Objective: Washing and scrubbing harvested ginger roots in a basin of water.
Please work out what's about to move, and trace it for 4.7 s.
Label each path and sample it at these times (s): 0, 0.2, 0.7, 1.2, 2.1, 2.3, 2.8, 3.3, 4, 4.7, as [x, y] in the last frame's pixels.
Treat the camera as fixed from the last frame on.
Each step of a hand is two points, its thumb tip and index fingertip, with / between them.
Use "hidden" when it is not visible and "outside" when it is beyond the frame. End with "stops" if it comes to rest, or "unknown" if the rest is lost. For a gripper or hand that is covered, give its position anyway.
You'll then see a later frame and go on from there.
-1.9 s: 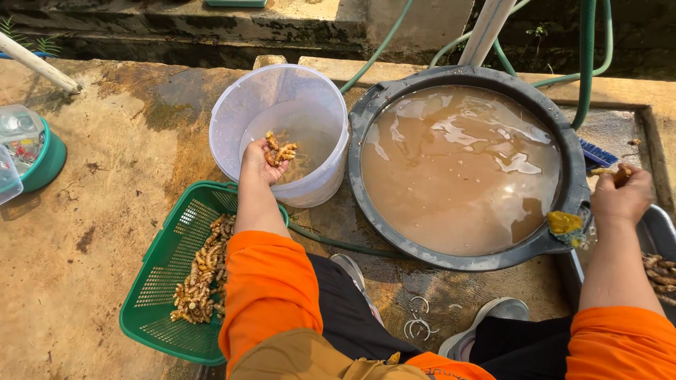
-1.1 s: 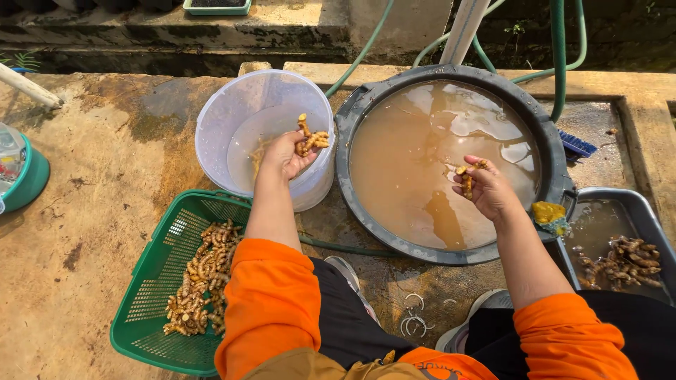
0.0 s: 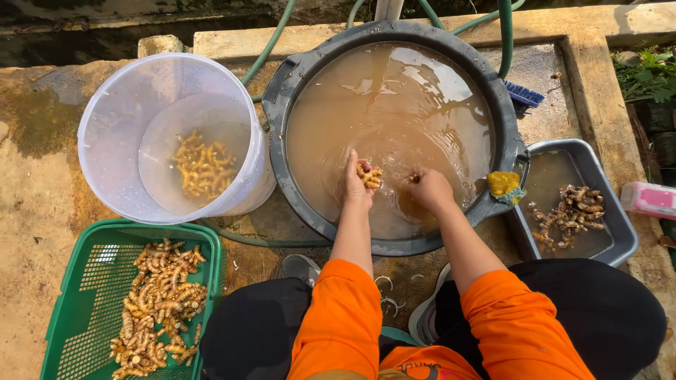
handful of golden ginger roots: [370, 176] [384, 180] [384, 162] [385, 155] [382, 174] [388, 166] [386, 176] [378, 182] [382, 183] [384, 181]
handful of brown ginger roots: [415, 177] [415, 161] [427, 158] [425, 160] [411, 173] [412, 176] [415, 184] [410, 185] [403, 185] [400, 185]
left hand: [352, 152]/[364, 161] [393, 159]/[393, 154] [390, 150]/[392, 142] [395, 146]/[397, 137] [385, 180]/[384, 177] [396, 168]/[393, 159] [388, 177]/[381, 169] [386, 188]/[379, 181] [387, 176]/[387, 171] [388, 174]/[386, 170]
right hand: [404, 186]/[410, 176] [401, 165]/[398, 154] [409, 156]/[405, 149] [405, 154]/[403, 151] [399, 165]/[405, 158] [400, 154]/[397, 148] [407, 162]/[402, 165] [405, 194]/[412, 190] [399, 164]/[393, 172] [400, 163]/[397, 171]

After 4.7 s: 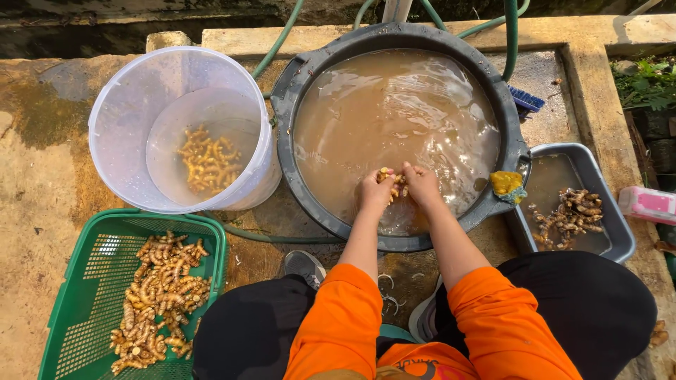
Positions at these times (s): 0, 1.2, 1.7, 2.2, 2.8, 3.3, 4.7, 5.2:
yellow-green scouring sponge: [507, 186] [507, 186] [507, 186] [507, 186] [507, 186] [507, 186] [386, 171] [394, 175]
handful of golden ginger roots: [389, 182] [389, 183] [376, 176] [385, 177] [396, 185] [397, 191] [377, 178] [372, 179]
left hand: [392, 175]/[391, 171] [389, 190]/[390, 183] [378, 176]/[379, 183] [388, 179]/[380, 183] [397, 189]/[392, 183] [399, 191]/[395, 185] [386, 181]/[383, 178] [382, 180]/[384, 177]
right hand: [405, 165]/[401, 173] [400, 177]/[401, 184] [411, 169]/[408, 177] [399, 180]/[396, 171] [406, 177]/[400, 176] [411, 182]/[409, 180] [390, 172]/[389, 163] [395, 171]/[392, 168]

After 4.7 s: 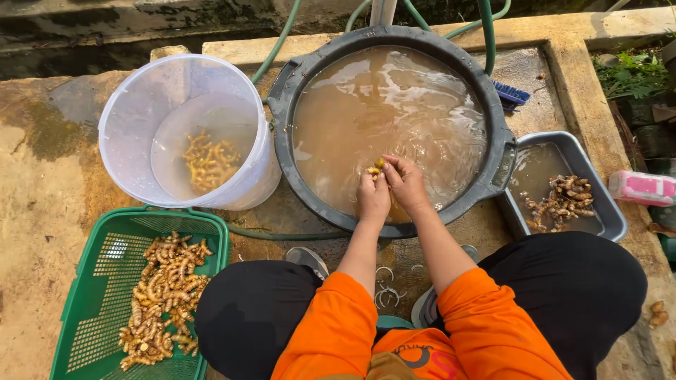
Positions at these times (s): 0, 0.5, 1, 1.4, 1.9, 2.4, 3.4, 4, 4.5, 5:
yellow-green scouring sponge: [381, 164] [389, 166] [387, 170] [385, 173] [399, 176] [411, 179] [396, 168] [404, 180] [412, 184] [383, 194]
handful of golden ginger roots: [373, 171] [369, 172] [372, 178] [372, 173] [368, 179] [364, 175] [383, 174] [398, 178] [391, 180] [369, 174]
left hand: [382, 173]/[379, 171] [379, 173]/[381, 171] [370, 178]/[373, 168] [370, 180]/[370, 170] [365, 176]/[360, 170] [361, 173]/[361, 172] [375, 176]/[376, 171] [392, 183]/[393, 175] [393, 183]/[391, 176] [366, 176]/[368, 170]
right hand: [385, 164]/[384, 156] [390, 163]/[387, 160] [401, 172]/[398, 174] [379, 179]/[381, 167] [395, 194]/[388, 189] [402, 181]/[411, 175] [397, 169]/[396, 165] [405, 167]/[401, 170] [413, 167]/[408, 169] [377, 193]/[378, 189]

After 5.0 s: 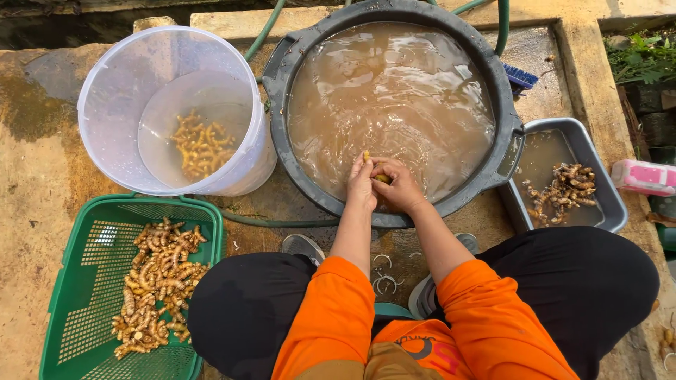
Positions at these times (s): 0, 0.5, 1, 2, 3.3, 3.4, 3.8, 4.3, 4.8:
yellow-green scouring sponge: [381, 178] [394, 169] [407, 161] [448, 147] [448, 137] [448, 136] [448, 131] [439, 144] [437, 116]
handful of golden ginger roots: [367, 157] [384, 172] [352, 124] hidden hidden hidden hidden hidden hidden
left hand: [364, 159]/[366, 153] [379, 162]/[386, 161] [361, 127]/[346, 114] [374, 143]/[351, 122] [413, 143]/[410, 151] [412, 143]/[411, 153] [398, 133]/[404, 144] [393, 143]/[404, 148] [397, 147]/[402, 141]
right hand: [375, 177]/[376, 172] [390, 155]/[387, 154] [394, 156]/[406, 161] [439, 143]/[445, 138] [440, 132]/[445, 128] [439, 132]/[445, 127] [452, 130]/[449, 117] [454, 132]/[444, 116] [433, 124]/[429, 108]

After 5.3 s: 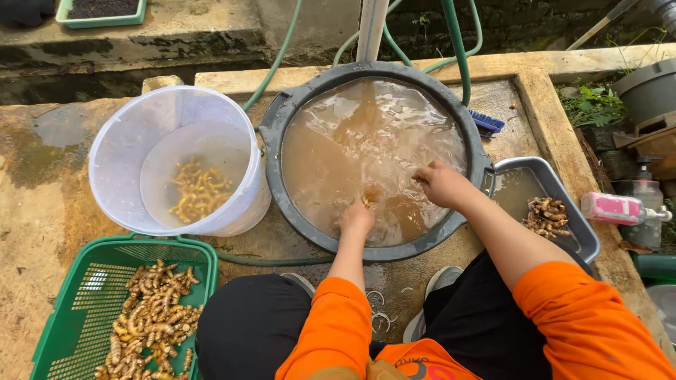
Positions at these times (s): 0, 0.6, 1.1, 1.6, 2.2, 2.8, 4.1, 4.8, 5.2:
yellow-green scouring sponge: [419, 178] [427, 168] [434, 158] [432, 164] [428, 159] [428, 163] [418, 145] [411, 159] [409, 153]
knobby branched ginger root: [365, 202] [390, 185] [416, 166] [417, 163] [409, 167] [389, 175] [398, 171] stops
left hand: [372, 202]/[364, 201] [393, 172]/[398, 165] [402, 173]/[408, 167] [405, 172]/[409, 163] [407, 171]/[409, 161] [386, 185]/[384, 172] [396, 173]/[394, 161] stops
right hand: [422, 183]/[414, 177] [402, 177]/[394, 159] [433, 145]/[430, 146] [429, 147]/[421, 150] [419, 166]/[417, 156] [419, 162]/[422, 172] [418, 154]/[413, 134] [407, 164]/[402, 155] [411, 159]/[407, 148]

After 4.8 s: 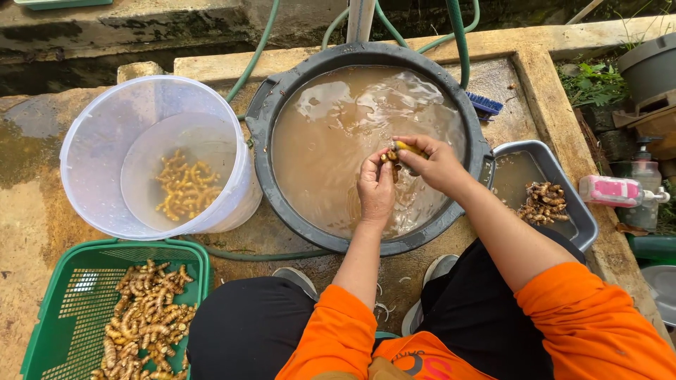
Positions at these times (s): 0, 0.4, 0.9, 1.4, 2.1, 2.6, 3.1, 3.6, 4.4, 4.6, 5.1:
yellow-green scouring sponge: [405, 148] [402, 142] [416, 143] [415, 136] hidden hidden [394, 139] [397, 151] [396, 161] [406, 152] [408, 160]
knobby branched ginger root: [390, 159] [394, 158] [388, 161] [386, 156] [368, 155] [377, 150] [386, 150] [381, 154] [382, 153] [383, 156] [388, 155]
left hand: [389, 163]/[389, 151] [392, 162]/[387, 148] [386, 160]/[384, 148] [380, 158]/[377, 145] [363, 156]/[359, 143] [372, 154]/[372, 143] [387, 158]/[385, 144] [376, 157]/[372, 146] [377, 158]/[374, 146] [373, 157]/[371, 144] [380, 157]/[379, 142]
right hand: [400, 154]/[394, 144] [405, 149]/[400, 137] [418, 131]/[409, 131] [408, 137]/[413, 128] [393, 170]/[388, 166] [387, 153]/[391, 148] [395, 144]/[394, 134] [396, 148]/[392, 139] [389, 165]/[390, 154] [402, 144]/[396, 149] [408, 140]/[397, 152]

